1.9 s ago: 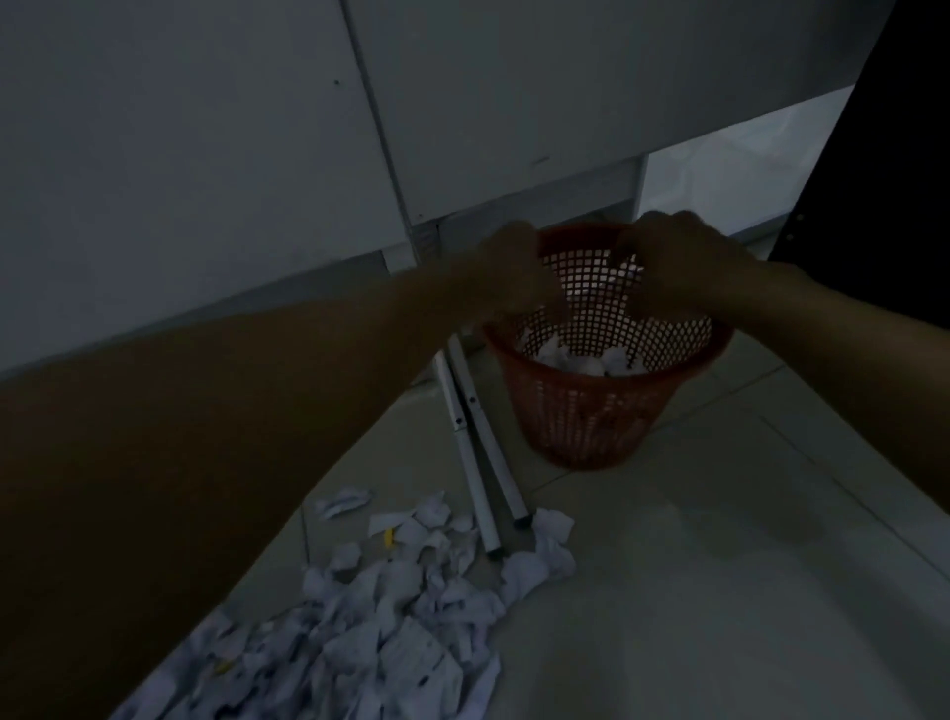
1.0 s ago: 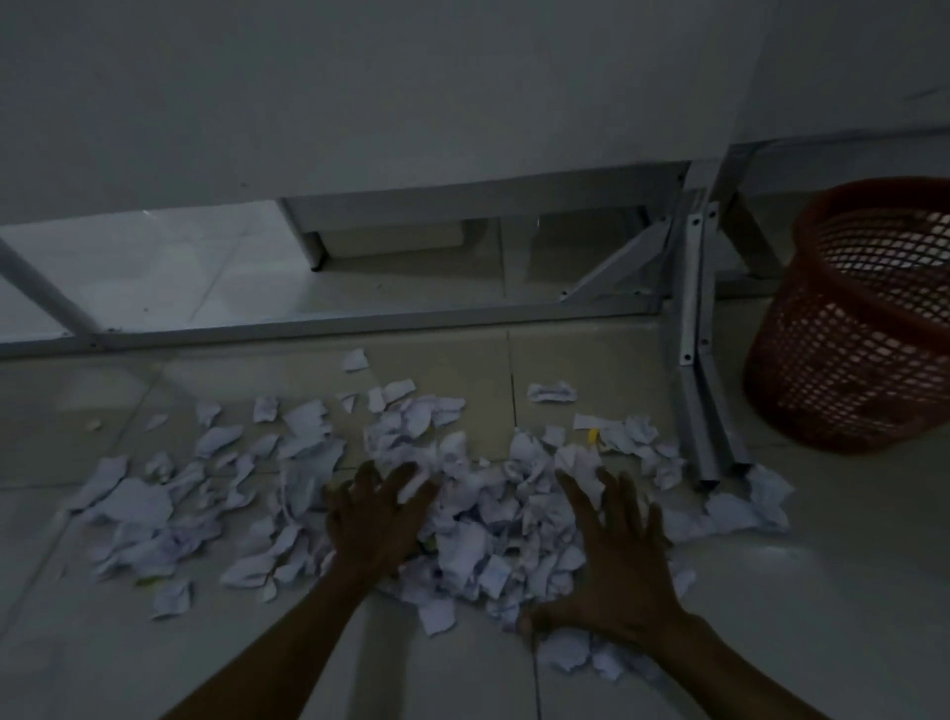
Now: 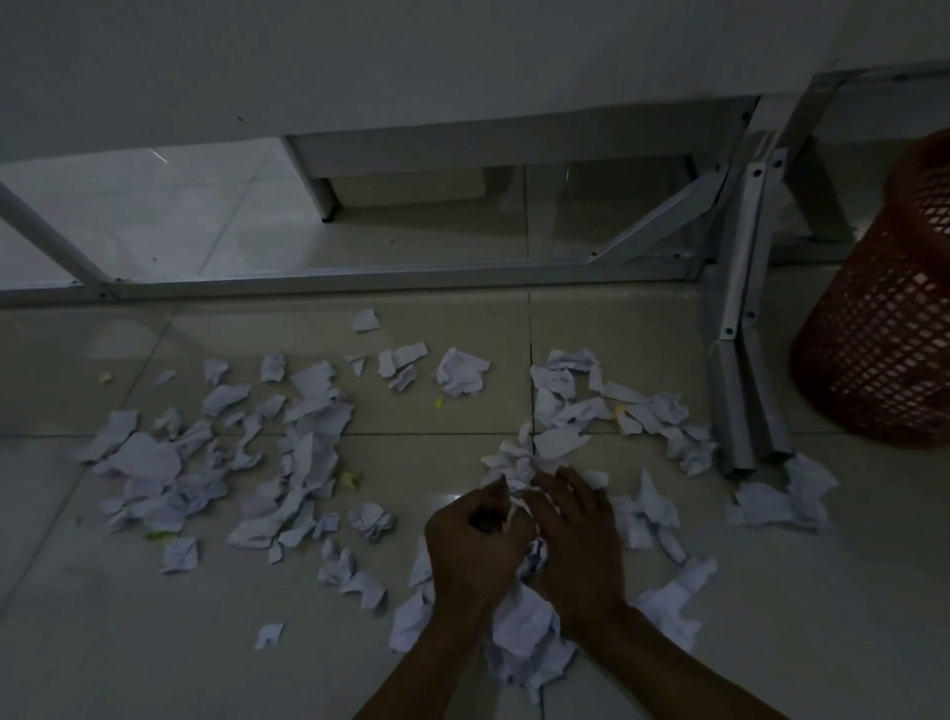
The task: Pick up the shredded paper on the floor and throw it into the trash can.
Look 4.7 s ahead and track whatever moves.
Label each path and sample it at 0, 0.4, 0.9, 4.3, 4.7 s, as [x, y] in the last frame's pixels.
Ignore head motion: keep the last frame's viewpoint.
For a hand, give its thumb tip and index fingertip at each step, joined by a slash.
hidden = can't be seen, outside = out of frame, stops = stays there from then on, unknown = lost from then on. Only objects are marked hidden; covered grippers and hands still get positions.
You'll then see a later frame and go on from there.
large bunch of shredded white paper: [522, 564] [514, 551] [559, 506] hidden outside
left hand: [518, 506]/[517, 524] [402, 459]/[393, 445] [353, 440]/[338, 382] unknown
right hand: [508, 532]/[519, 487] [514, 533]/[531, 516] [522, 473]/[552, 508] unknown

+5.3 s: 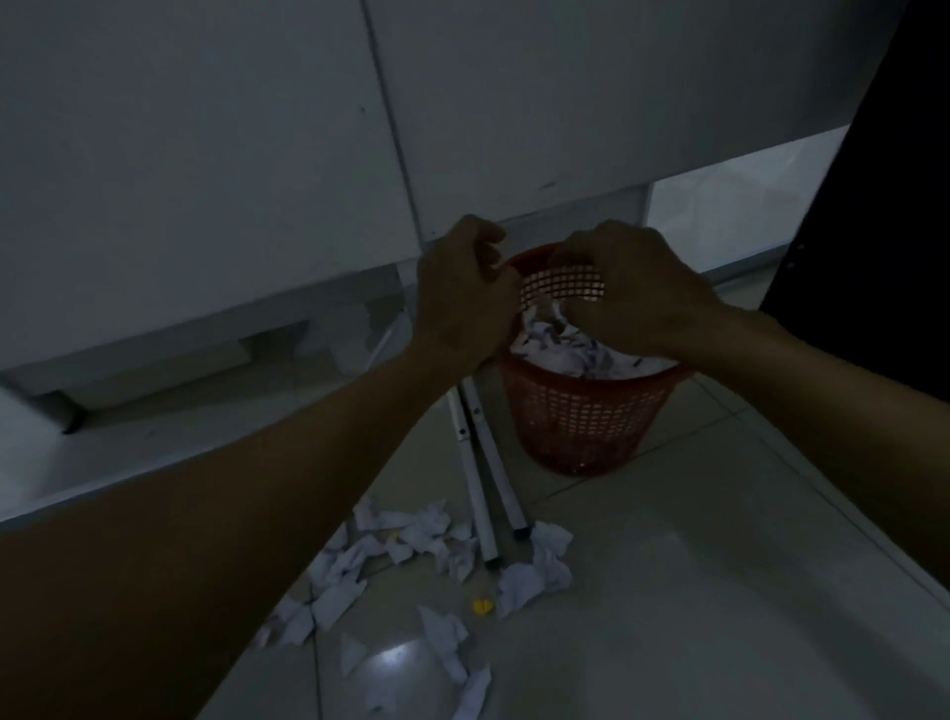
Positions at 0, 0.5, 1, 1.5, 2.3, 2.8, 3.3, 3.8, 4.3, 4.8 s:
bunch of white and yellow paper scraps: [378, 557] [378, 557] [312, 582] [372, 680] outside outside outside outside outside outside
left hand: [501, 269]/[498, 239] [245, 531]/[245, 515] [246, 558]/[236, 534] [248, 708]/[282, 648] [351, 604]/[368, 553] [357, 681]/[368, 617] [283, 673]/[290, 659] [253, 692]/[268, 636] outside/[210, 690] outside/[248, 711]
right hand: [555, 298]/[557, 270] [360, 567]/[368, 516] [282, 602]/[296, 514] [328, 582]/[353, 514] [487, 593]/[485, 584] [436, 710]/[440, 632] outside/[382, 634] outside/[551, 707] outside outside/[322, 653]

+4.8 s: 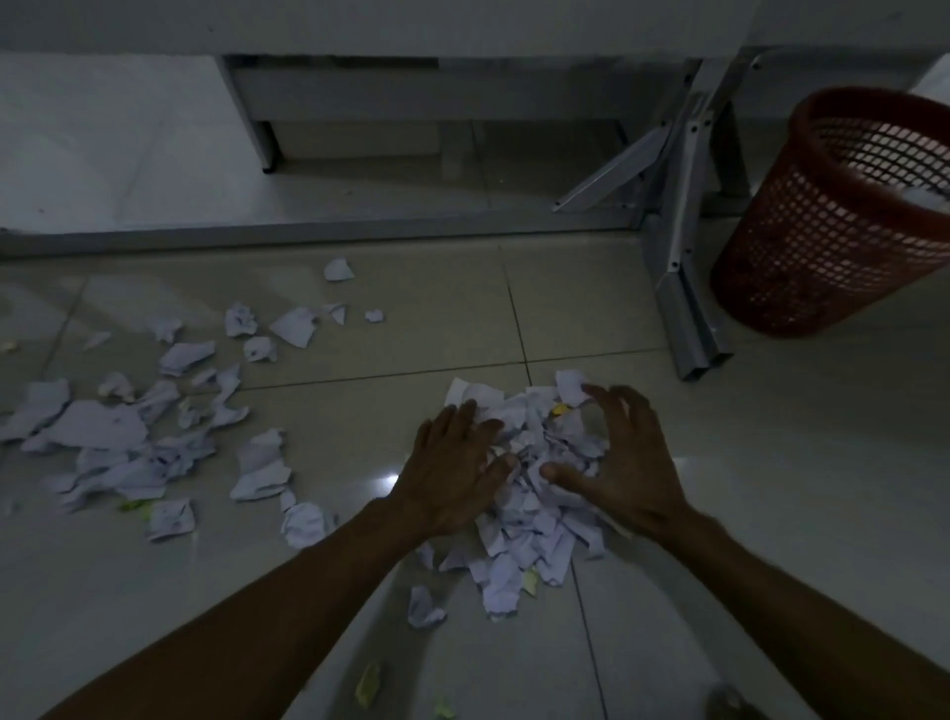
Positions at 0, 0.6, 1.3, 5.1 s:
left hand: [508, 457]/[498, 414] [541, 515]/[505, 429] [542, 466]/[536, 476] unknown
right hand: [546, 464]/[583, 383] [565, 585]/[541, 418] [522, 487]/[511, 441] unknown

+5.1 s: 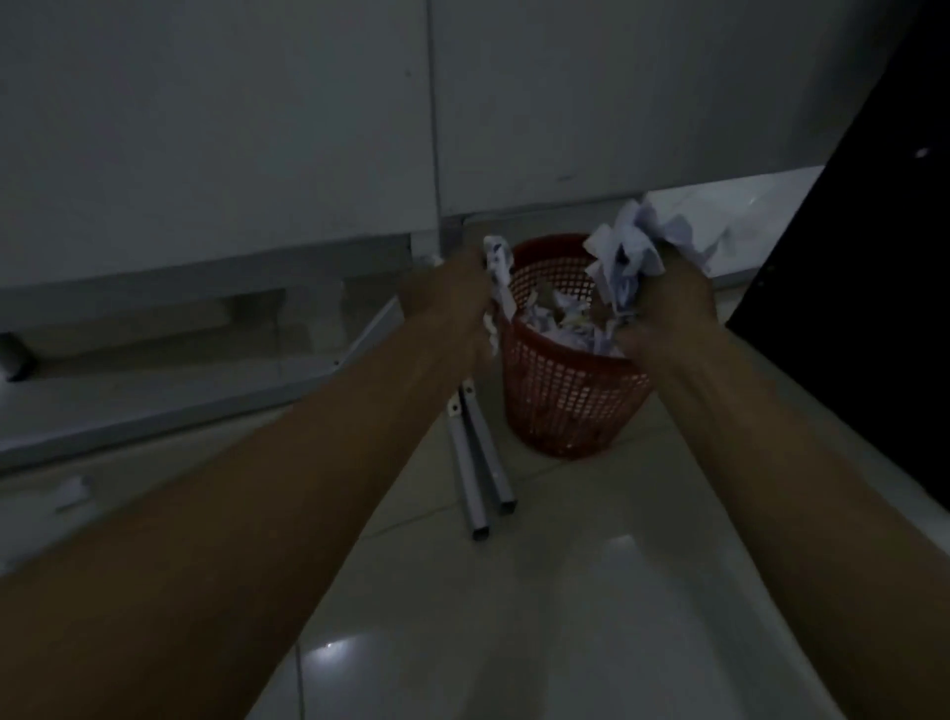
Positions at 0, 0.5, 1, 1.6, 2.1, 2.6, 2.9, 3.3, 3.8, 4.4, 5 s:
bunch of white and yellow paper scraps: hidden hidden [588, 330] [551, 303] hidden hidden hidden hidden hidden hidden hidden

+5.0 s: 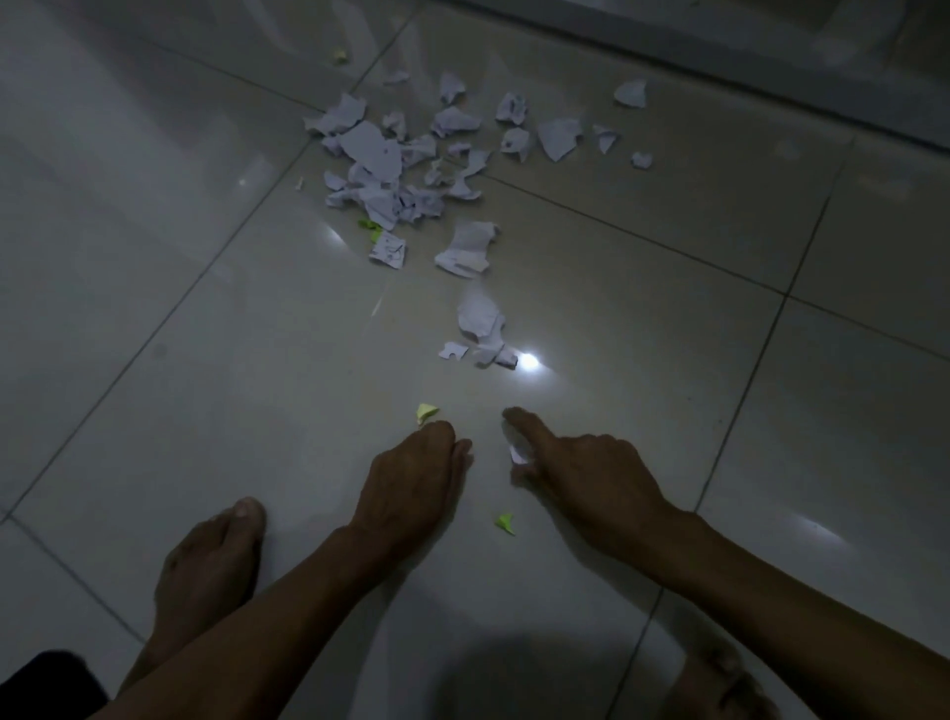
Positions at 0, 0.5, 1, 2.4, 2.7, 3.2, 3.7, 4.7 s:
small handful of white paper scraps: [518, 451] [592, 416] [622, 434] [552, 332] [562, 338] [604, 355] [543, 298] [454, 235]
crumpled white paper scrap: [479, 319] [479, 319] [479, 319] [479, 319] [479, 319] [507, 342] [379, 263] [300, 125]
left hand: [463, 436]/[446, 456] [434, 393]/[410, 403] [475, 456]/[462, 469] [429, 302]/[419, 344] [517, 325]/[443, 287] [502, 323]/[481, 349] [401, 244]/[419, 291] [333, 121]/[323, 152]
right hand: [516, 463]/[510, 404] [570, 384]/[584, 411] [599, 414]/[590, 382] [522, 280]/[534, 308] [558, 273]/[561, 321] [587, 304]/[595, 338] [515, 253]/[521, 297] [453, 244]/[482, 262]

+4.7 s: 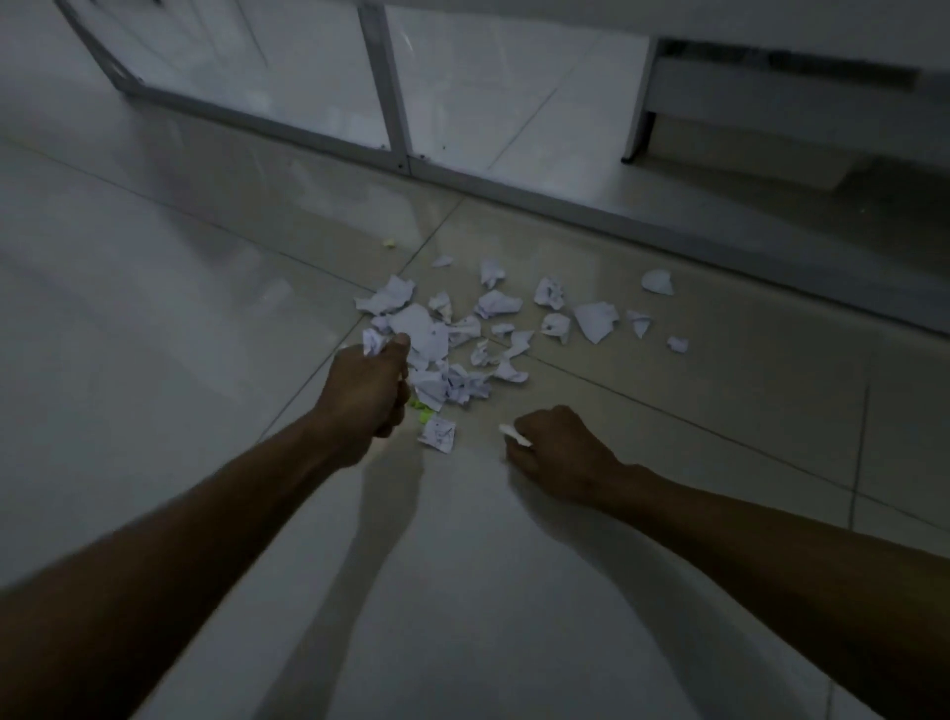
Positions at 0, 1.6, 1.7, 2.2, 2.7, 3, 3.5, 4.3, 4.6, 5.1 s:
bunch of white and green paper scraps: [442, 349] [471, 365] [473, 366] [464, 386] [443, 412] [435, 425] [421, 432] [439, 418] [434, 422] [428, 424]
crumpled white paper scrap: [374, 343] [441, 313] [450, 314] [453, 341] hidden hidden hidden hidden hidden hidden
left hand: [403, 335]/[395, 370] [449, 302]/[451, 301] [456, 297]/[462, 297] [463, 322]/[466, 313] [449, 368]/[446, 324] [451, 378]/[451, 326] [410, 345]/[421, 328] [437, 436]/[423, 382] [444, 432]/[439, 379] [434, 464]/[410, 362]
right hand: [507, 432]/[538, 454] [554, 278]/[568, 266] [519, 291]/[523, 285] [479, 309]/[476, 299] [420, 446]/[450, 320] [418, 412]/[446, 335] [427, 404]/[441, 373] [409, 415]/[429, 349] [383, 452]/[416, 354] [400, 399]/[416, 371]

